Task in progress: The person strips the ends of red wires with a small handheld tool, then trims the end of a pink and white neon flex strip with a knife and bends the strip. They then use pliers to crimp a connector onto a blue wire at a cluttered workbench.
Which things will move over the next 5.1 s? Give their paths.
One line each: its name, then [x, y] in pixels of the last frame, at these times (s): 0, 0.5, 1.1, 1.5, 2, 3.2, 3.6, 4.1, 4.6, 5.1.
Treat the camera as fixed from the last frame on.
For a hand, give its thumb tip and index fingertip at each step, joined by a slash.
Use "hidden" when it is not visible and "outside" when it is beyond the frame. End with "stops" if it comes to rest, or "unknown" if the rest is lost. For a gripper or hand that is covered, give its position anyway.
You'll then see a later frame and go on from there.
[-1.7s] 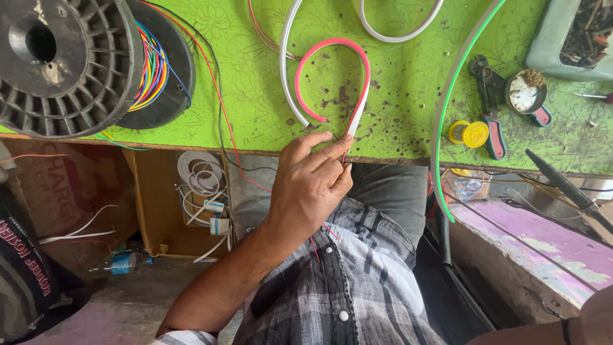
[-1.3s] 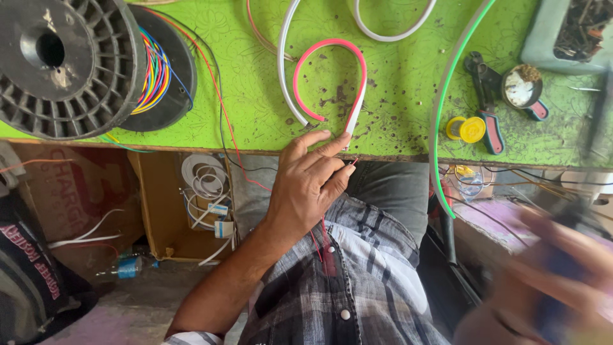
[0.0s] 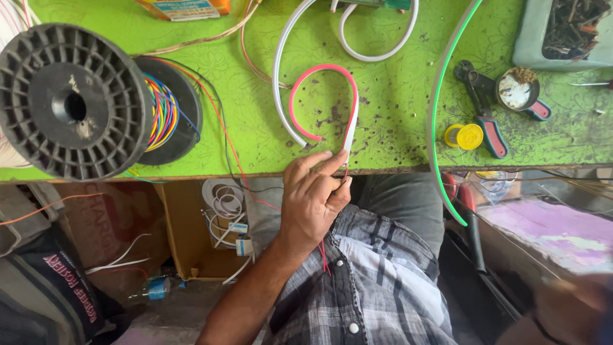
blue-handled soldering iron: hidden hidden outside [594, 245] [588, 240] [593, 240] [519, 223] [480, 208] [472, 202] [461, 213]
left hand: [352, 182]/[336, 187] [347, 178]/[333, 188] [346, 181]/[333, 190] [349, 180]/[335, 192] [349, 179]/[335, 191] [353, 180]/[337, 191] [358, 181]/[340, 193] [362, 176]/[348, 184] stops

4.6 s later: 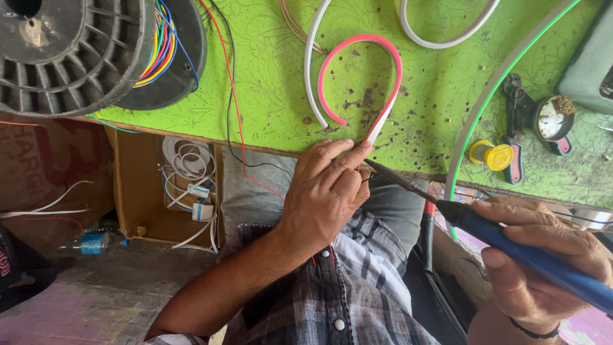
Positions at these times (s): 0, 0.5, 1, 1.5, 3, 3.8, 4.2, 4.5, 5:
blue-handled soldering iron: [477, 224] [468, 236] [482, 238] [494, 239] [422, 138] [521, 266] [498, 258] [485, 252] [480, 242]
left hand: [368, 174]/[354, 178] [368, 174]/[354, 178] [367, 172]/[354, 177] [369, 173]/[355, 176] [363, 189]/[352, 181] [364, 181]/[356, 175] [358, 182]/[361, 160] [355, 179]/[351, 170] [357, 180]/[351, 173]
right hand: [495, 244]/[519, 229] [472, 261]/[499, 238] [501, 273]/[532, 264] [508, 270]/[540, 260] [382, 183]/[373, 170] [574, 291]/[584, 279] [519, 291]/[547, 280] [502, 275]/[532, 262] [491, 263]/[521, 249]

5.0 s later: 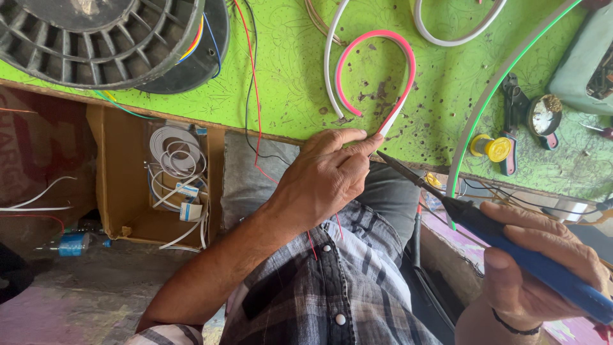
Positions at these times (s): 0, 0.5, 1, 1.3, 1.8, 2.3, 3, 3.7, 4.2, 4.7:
blue-handled soldering iron: [484, 226] [481, 223] [482, 224] [482, 223] [487, 231] [497, 232] [487, 224] [483, 221] [500, 233] [486, 227]
left hand: [365, 171]/[360, 164] [364, 169]/[366, 157] [365, 168]/[371, 151] [364, 169]/[366, 156] [364, 169]/[372, 149] [366, 168]/[370, 156] [368, 170]/[359, 171] stops
right hand: [496, 245]/[521, 231] [489, 240]/[517, 229] [492, 242]/[528, 230] [491, 239]/[520, 229] [500, 243]/[525, 232] [514, 249]/[542, 234] [498, 241]/[522, 227] [493, 239]/[518, 226] [538, 262]/[552, 245] [498, 246]/[525, 232]

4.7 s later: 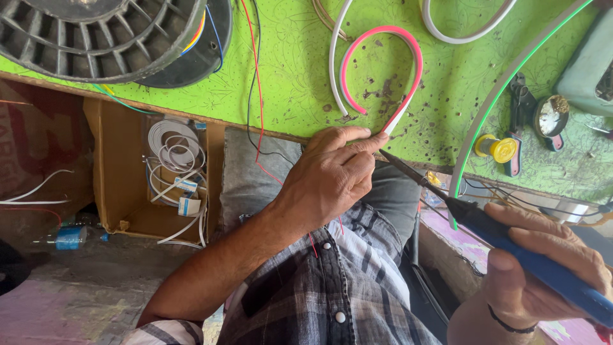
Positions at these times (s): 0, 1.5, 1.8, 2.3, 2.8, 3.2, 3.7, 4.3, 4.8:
blue-handled soldering iron: [488, 228] [491, 231] [487, 228] [502, 238] [498, 238] [487, 230] [483, 229] [480, 227] [499, 245]
left hand: [371, 169]/[363, 168] [371, 169]/[361, 171] [372, 169]/[366, 167] [377, 176]/[365, 169] [372, 170]/[377, 158] [371, 168]/[375, 155] stops
right hand: [500, 247]/[528, 233] [503, 247]/[532, 236] [497, 247]/[522, 233] [521, 259]/[542, 248] [518, 263]/[539, 251] [501, 248]/[524, 236] [495, 245]/[518, 230] [492, 243]/[516, 227] [519, 263]/[540, 244]

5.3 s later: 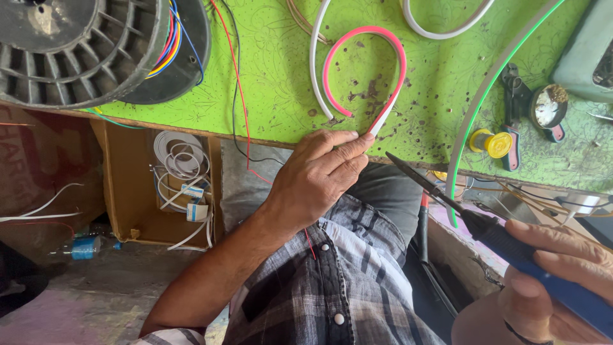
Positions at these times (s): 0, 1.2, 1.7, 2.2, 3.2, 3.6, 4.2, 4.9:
pink and white neon flex strip with red leads: [391, 35] [361, 51] [399, 32] [418, 56] outside outside outside outside
blue-handled soldering iron: [503, 242] hidden outside outside outside stops
curled white neon flex strip: [323, 10] [323, 10] [323, 10] [323, 10] [323, 10] [323, 10] outside [462, 27]
small round tin of flux: [549, 106] [549, 106] [549, 106] [549, 106] [549, 106] [549, 106] [578, 124] outside
left hand: [361, 172]/[366, 156] [352, 147]/[350, 126] [381, 139]/[376, 126] [451, 223]/[471, 193] unknown
right hand: [539, 277]/[556, 252] outside outside unknown

